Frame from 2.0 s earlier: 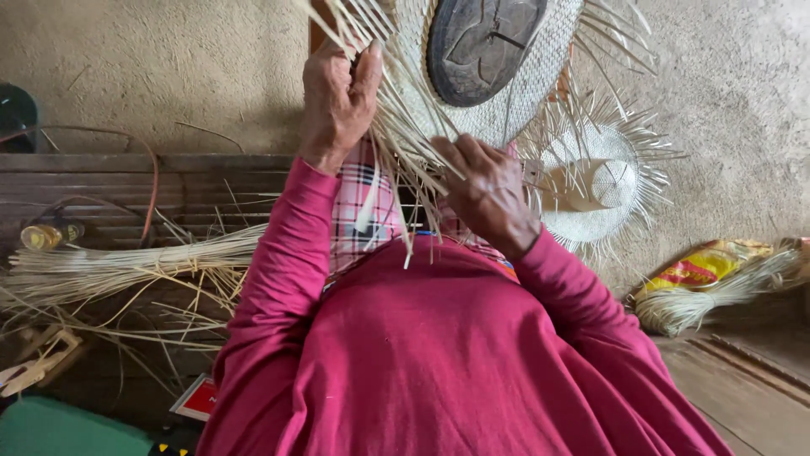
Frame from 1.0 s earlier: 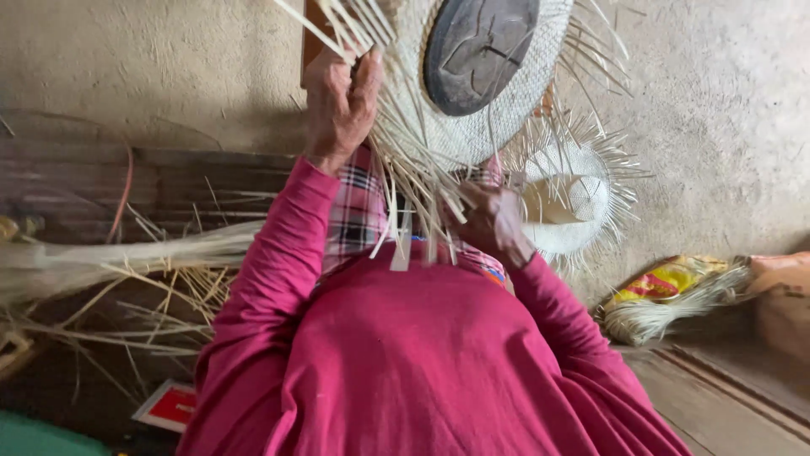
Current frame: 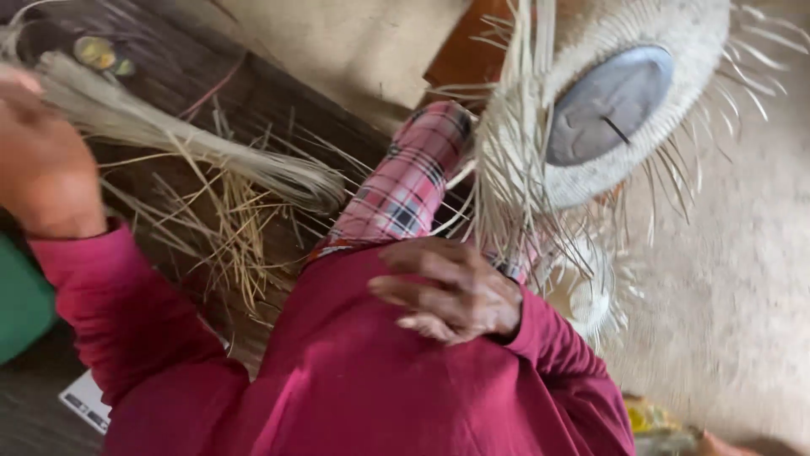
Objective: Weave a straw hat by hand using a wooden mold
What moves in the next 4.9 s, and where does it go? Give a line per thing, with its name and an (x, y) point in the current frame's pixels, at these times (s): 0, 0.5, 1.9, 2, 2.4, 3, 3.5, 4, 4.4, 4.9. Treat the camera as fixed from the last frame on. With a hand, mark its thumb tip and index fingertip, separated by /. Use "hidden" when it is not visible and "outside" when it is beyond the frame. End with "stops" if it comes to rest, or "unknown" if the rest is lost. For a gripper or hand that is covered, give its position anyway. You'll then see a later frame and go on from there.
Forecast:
partly woven straw hat on wooden mold: (601, 111) (601, 111) (622, 85) (619, 84) (616, 82) (608, 82) (616, 82) stops
right hand: (404, 304)/(386, 284) (475, 164)/(569, 90) (550, 61)/(546, 78) (557, 63)/(557, 75) (470, 89)/(465, 102) (472, 109)/(458, 103) (509, 71)/(514, 60) (502, 72)/(509, 79) (509, 46)/(509, 55) (519, 50)/(517, 59)

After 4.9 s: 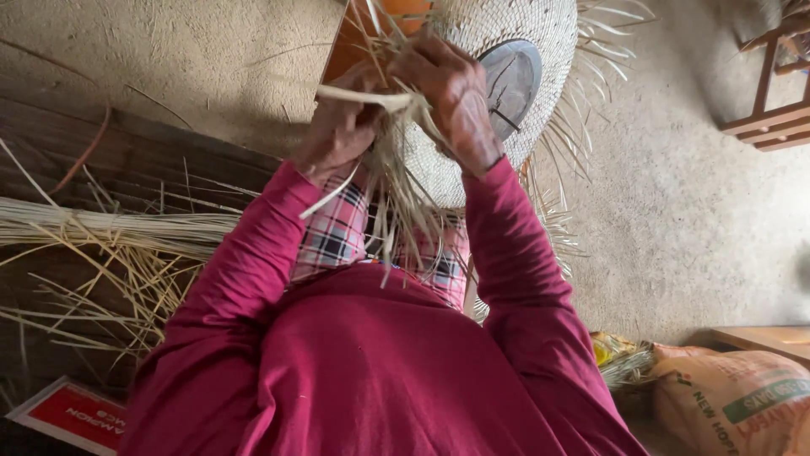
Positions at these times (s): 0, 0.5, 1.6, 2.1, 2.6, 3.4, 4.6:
left hand: (407, 106)/(392, 93) (393, 86)/(397, 84) (396, 84)/(410, 68) (403, 79)/(409, 62) (404, 83)/(402, 99) (409, 80)/(414, 78) (419, 77)/(419, 82)
right hand: (399, 72)/(400, 78) (409, 75)/(413, 89) (420, 71)/(423, 89) (399, 58)/(428, 73) (412, 79)/(416, 95) (424, 51)/(427, 66) (424, 51)/(429, 46)

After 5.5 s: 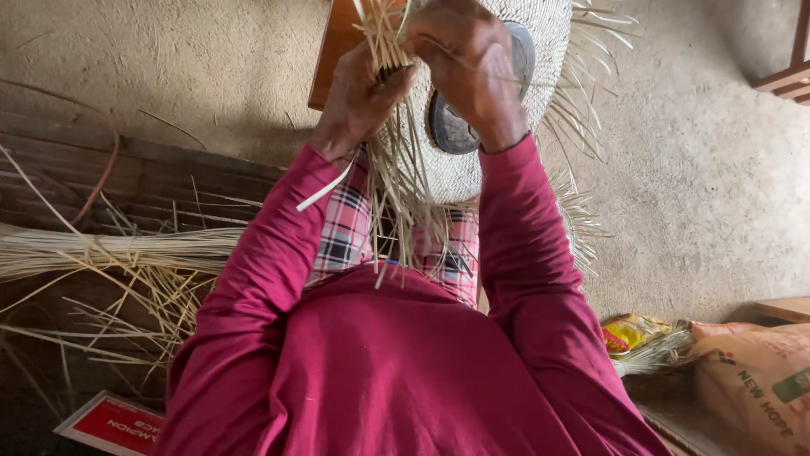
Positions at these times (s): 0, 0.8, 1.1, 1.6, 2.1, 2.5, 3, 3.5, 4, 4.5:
left hand: (410, 63)/(411, 47) (406, 71)/(395, 38) (416, 59)/(398, 46) (405, 73)/(381, 59) (407, 55)/(408, 45) (375, 102)/(360, 113) (364, 83)/(370, 79) (383, 100)/(382, 104) (379, 94)/(377, 96) (381, 112)/(384, 79)
right hand: (410, 29)/(414, 33) (426, 42)/(432, 30) (430, 48)/(437, 73) (416, 96)/(395, 117) (334, 154)/(332, 150) (354, 149)/(334, 146) (387, 83)/(391, 75) (385, 76)/(388, 80) (385, 68)/(387, 81) (381, 83)/(395, 90)

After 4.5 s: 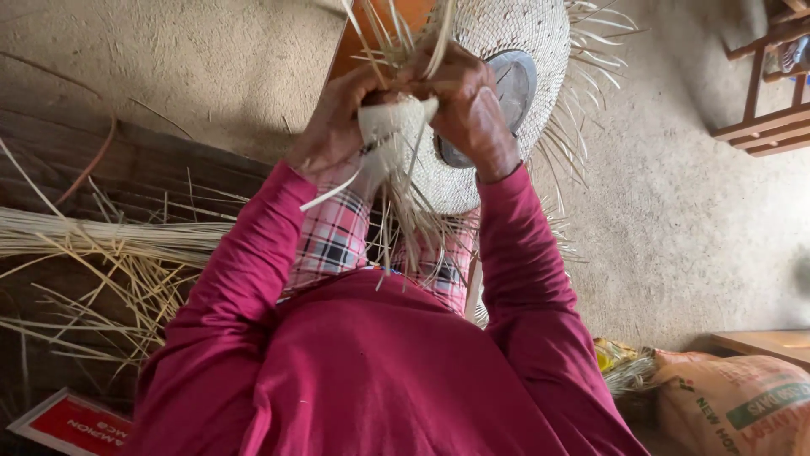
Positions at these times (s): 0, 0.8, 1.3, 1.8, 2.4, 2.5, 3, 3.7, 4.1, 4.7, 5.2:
left hand: (388, 113)/(394, 82) (401, 87)/(400, 81) (404, 92)/(403, 85) (403, 83)/(411, 82) (412, 83)/(419, 75) (417, 83)/(421, 72) (418, 84)/(420, 85) (412, 74)/(415, 70) (414, 88)/(405, 96) (376, 68)/(374, 82) (379, 107)/(372, 113)
right hand: (391, 85)/(403, 93) (400, 71)/(405, 72) (414, 68)/(418, 83) (422, 74)/(425, 88) (424, 61)/(430, 79) (412, 55)/(422, 60) (434, 61)/(438, 80) (419, 126)/(419, 138) (434, 85)/(430, 80) (370, 99)/(371, 108) (341, 149)/(333, 145)

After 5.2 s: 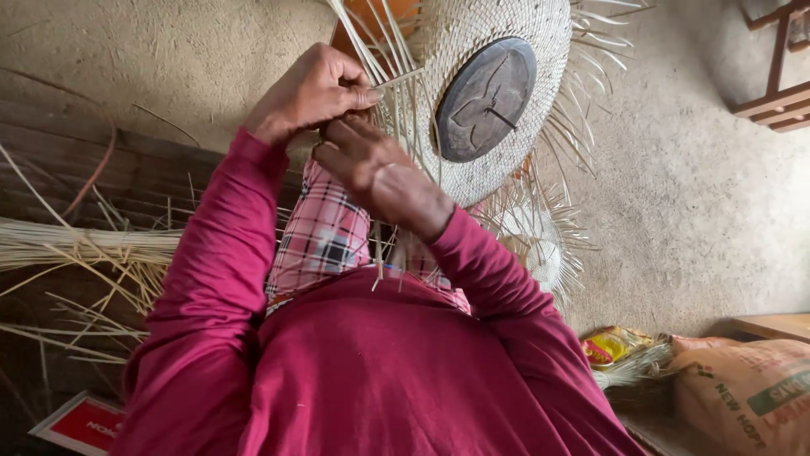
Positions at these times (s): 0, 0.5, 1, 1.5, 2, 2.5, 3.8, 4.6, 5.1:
left hand: (374, 104)/(367, 110) (370, 102)/(378, 105) (381, 92)/(377, 104) (384, 82)/(382, 90) (389, 83)/(396, 82) (400, 79)/(414, 62) (406, 77)/(397, 87) (410, 73)/(396, 86) (407, 65)/(400, 67)
right hand: (336, 147)/(328, 144) (394, 82)/(394, 76) (380, 92)/(390, 96) (388, 89)/(404, 59) (388, 71)/(402, 73) (390, 59)/(396, 53) (420, 70)/(425, 84) (428, 83)/(426, 92) (454, 45)/(461, 42)

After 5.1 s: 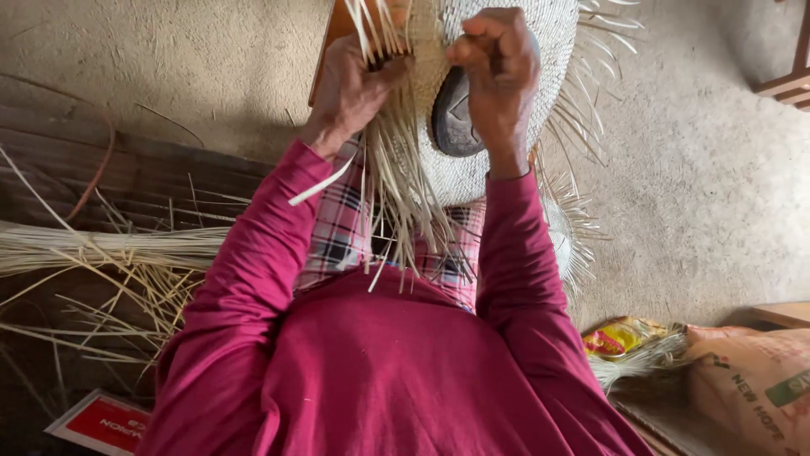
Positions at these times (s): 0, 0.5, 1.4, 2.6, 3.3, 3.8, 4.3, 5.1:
partly woven straw hat on wooden mold: (487, 79) (492, 75) (501, 82) (516, 85) (517, 77) stops
left hand: (409, 53)/(401, 55) (410, 63)/(409, 36) (403, 80)/(414, 63) (393, 70)/(390, 50) (386, 98)/(396, 89) (395, 82)/(398, 86) (399, 83)/(404, 76) (401, 64)/(396, 79)
right hand: (457, 30)/(463, 27) (432, 26)/(418, 24) (477, 51)/(468, 40) (370, 118)/(375, 139) (451, 67)/(438, 60) (396, 56)/(410, 64) (397, 39)/(418, 55) (404, 57)/(420, 46)

